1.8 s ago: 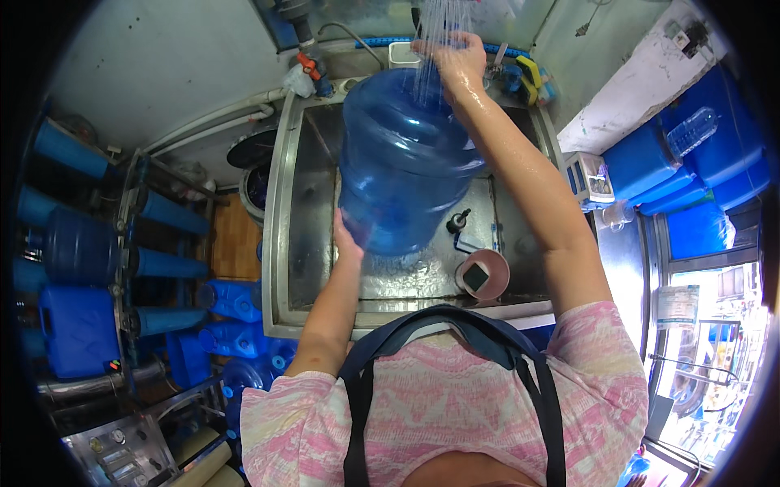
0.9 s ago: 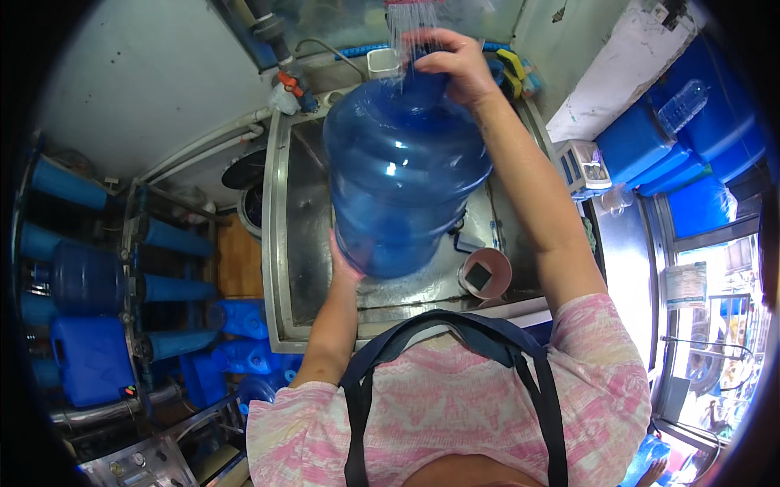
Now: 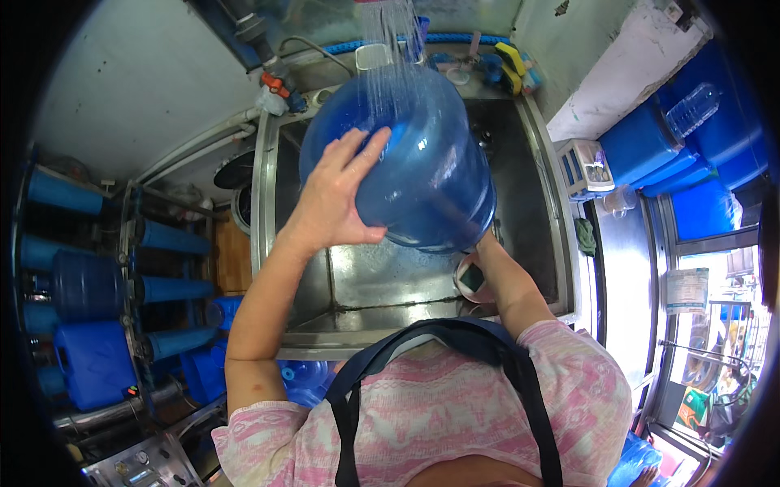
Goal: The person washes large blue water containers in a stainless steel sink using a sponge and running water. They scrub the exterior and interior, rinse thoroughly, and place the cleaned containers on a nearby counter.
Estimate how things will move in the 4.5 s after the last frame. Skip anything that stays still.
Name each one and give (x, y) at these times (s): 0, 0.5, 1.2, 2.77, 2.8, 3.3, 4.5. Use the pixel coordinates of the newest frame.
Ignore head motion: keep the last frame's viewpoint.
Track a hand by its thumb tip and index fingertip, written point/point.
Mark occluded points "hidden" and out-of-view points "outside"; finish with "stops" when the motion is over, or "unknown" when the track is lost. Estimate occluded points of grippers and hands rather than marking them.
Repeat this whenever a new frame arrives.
large blue round water jug: (402, 158) (420, 189) (444, 199) (453, 166) (452, 166) (423, 176) (452, 216)
pale metal valve lever: (474, 45) (478, 46) (447, 65) stops
left hand: (376, 223)/(389, 133) (398, 271)/(434, 202) (373, 143)/(372, 136) (265, 82)/(283, 86) (264, 81)/(281, 86) (292, 83)/(272, 97) (370, 247)/(380, 218)
right hand: (480, 191)/(462, 191) (485, 47)/(495, 43) (393, 196)/(365, 174) (487, 112)/(511, 118) (496, 121)/(517, 117) (452, 217)/(509, 180) (555, 193)/(512, 171)

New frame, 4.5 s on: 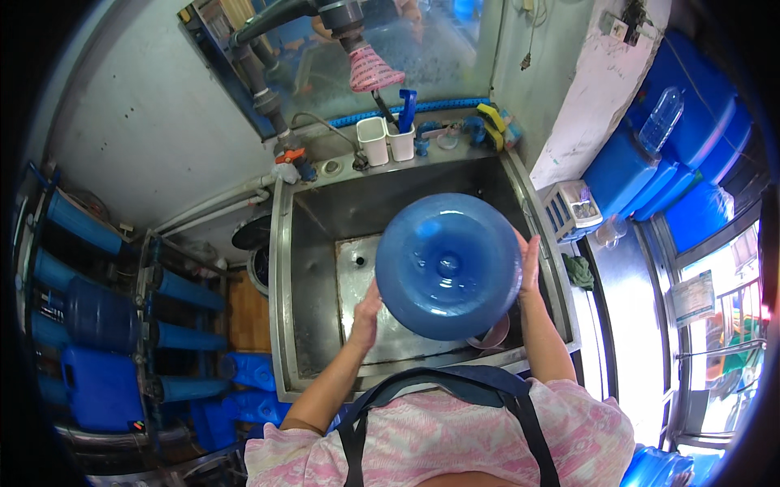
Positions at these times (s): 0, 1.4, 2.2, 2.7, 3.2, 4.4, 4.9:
large blue round water jug: (448, 267) (434, 228) (454, 229) (442, 268) (423, 274) (432, 262) (408, 251)
left hand: (377, 298)/(385, 274) (353, 221)/(382, 221) (370, 226)/(392, 224) (352, 275)/(376, 278) (331, 242)/(375, 239) (337, 282)/(371, 275) (344, 257)/(361, 254)
right hand: (538, 234)/(499, 221) (517, 210)/(492, 195) (536, 212)/(507, 205) (529, 227)/(506, 219) (464, 322)/(498, 249) (503, 227)/(485, 219) (452, 180)/(450, 166)

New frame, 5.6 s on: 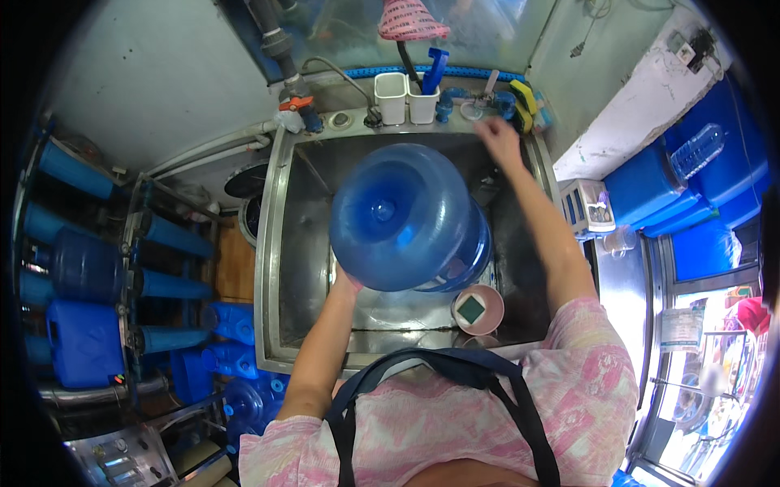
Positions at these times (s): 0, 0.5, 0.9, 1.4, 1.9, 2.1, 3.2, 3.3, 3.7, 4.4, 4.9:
large blue round water jug: (408, 219) (493, 192) (545, 228) (560, 233) (544, 222) (547, 223) (467, 249) (497, 252) (604, 376) (616, 418) (625, 427)
left hand: (354, 230)/(376, 226) (410, 201)/(427, 202) (464, 200)/(486, 211) (457, 223)/(488, 214) (441, 221)/(471, 210) (431, 223)/(459, 210) (355, 234)/(390, 224) (372, 236)/(409, 224) (615, 358)/(618, 279) (577, 432)/(622, 390) (585, 441)/(639, 424)
right hand: (475, 127)/(483, 128) (571, 205)/(543, 196) (618, 244)/(597, 231) (629, 262)/(607, 243) (609, 263)/(590, 242) (593, 263)/(574, 245) (552, 312)/(524, 281) (561, 319)/(535, 286) (677, 395)/(669, 355) (627, 456)/(629, 436) (621, 462)/(627, 440)

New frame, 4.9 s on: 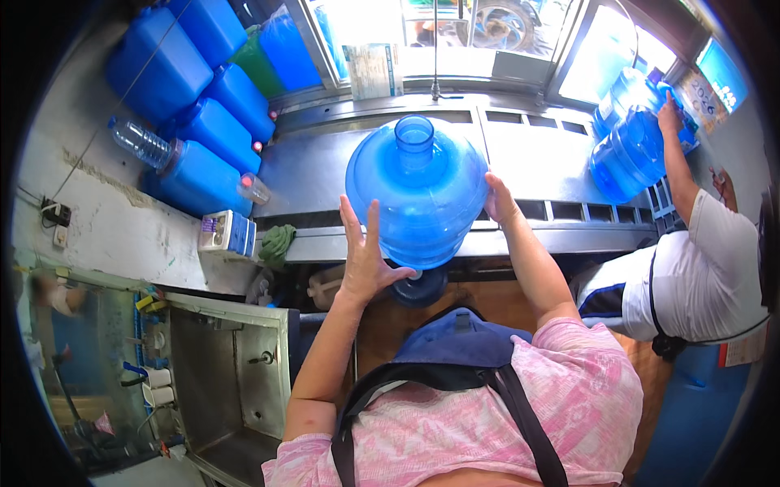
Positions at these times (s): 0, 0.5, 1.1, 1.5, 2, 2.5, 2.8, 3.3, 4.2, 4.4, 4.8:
large blue round water jug: (417, 190) (438, 131) (447, 130) (449, 123) stops
small translucent white cap: hidden hidden hidden hidden hidden hidden hidden (159, 343) (159, 343) (159, 343) (179, 369)
left hand: (412, 267)/(373, 200) (458, 186)/(430, 134) (476, 146)/(453, 104) (472, 143)/(450, 100) (470, 149)/(447, 101) (458, 168)/(427, 119) (417, 280)/(400, 258) (324, 449)/(315, 450) (256, 461)/(247, 461) (224, 451)/(211, 450) (181, 439)/(170, 442)
right hand: (485, 174)/(465, 159) (487, 107)/(467, 114) (468, 88)/(457, 102) (468, 81)/(457, 94) (468, 73)/(459, 84) (494, 173)/(507, 160) (460, 231)/(460, 216) (308, 368)/(299, 369) (228, 379)/(209, 370) (194, 355)/(174, 346) (193, 365)/(187, 362)

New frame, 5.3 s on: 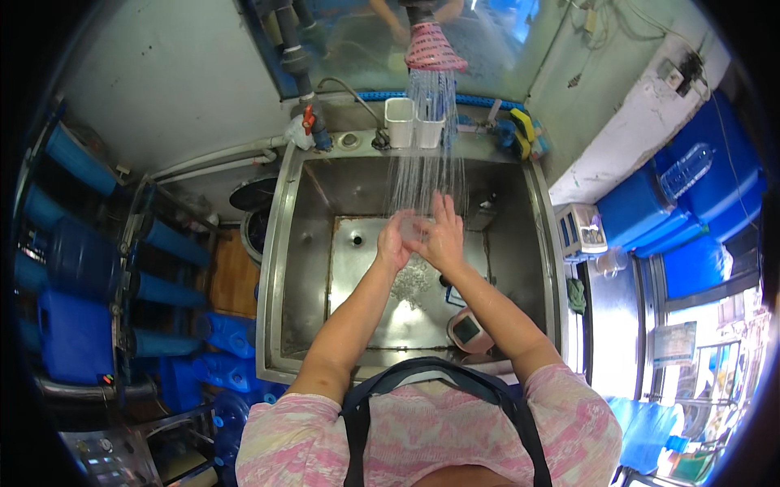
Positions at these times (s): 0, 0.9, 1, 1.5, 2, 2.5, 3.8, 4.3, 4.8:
small translucent white cap: (412, 228) (422, 227) (418, 226) hidden hidden hidden (409, 210) (459, 249) hidden
left hand: (395, 206)/(415, 209) (406, 217)/(423, 221) (402, 214)/(418, 216) (400, 202)/(413, 202) (406, 215)/(420, 212) (398, 204)/(422, 211) (310, 115)/(314, 124) (325, 125)/(300, 133) (505, 127)/(496, 114)
right hand: (411, 243)/(414, 227) (425, 219)/(421, 225) (417, 217)/(418, 224) (412, 238)/(413, 221) (407, 235)/(410, 213) (413, 216)/(410, 202) (420, 204)/(402, 196) (451, 258)/(456, 254) (446, 278)/(447, 274)

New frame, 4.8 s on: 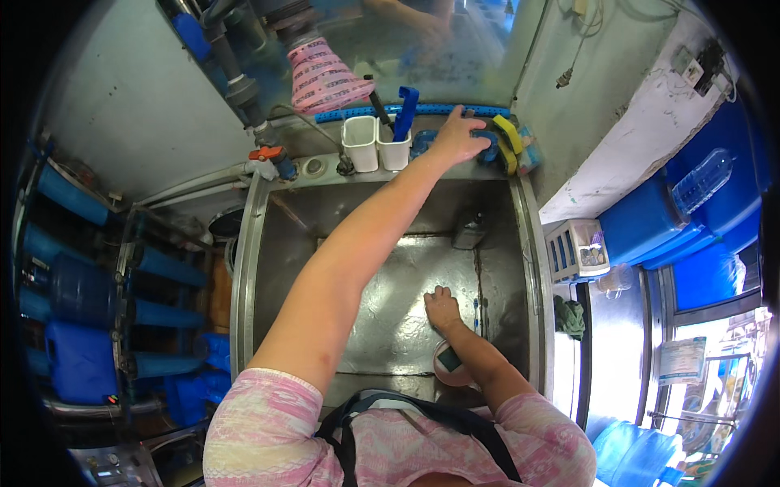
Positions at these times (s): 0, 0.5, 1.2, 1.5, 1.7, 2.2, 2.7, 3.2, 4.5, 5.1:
small translucent white cap: hidden hidden (451, 271) (429, 328) (444, 364) (593, 389) (564, 484) hidden hidden hidden
pale metal valve lever: (464, 118) (443, 138) (467, 127) (467, 127) (467, 127) hidden hidden hidden hidden hidden
left hand: (484, 141)/(474, 124) (452, 116)/(447, 118) (371, 315)/(367, 302) (359, 372)/(357, 354) (374, 377)/(376, 361) (426, 404)/(423, 381) (418, 382)/(400, 365) (414, 382)/(394, 366) (317, 462)/(312, 460) (324, 459)/(324, 460)
right hand: (431, 304)/(432, 300) (430, 306)/(431, 302) (442, 288)/(437, 255) (436, 321)/(423, 319) (458, 336)/(427, 347) (579, 392)/(599, 396) (567, 474)/(572, 486) (573, 464)/(580, 476) (267, 398)/(256, 368) (230, 353)/(230, 324)

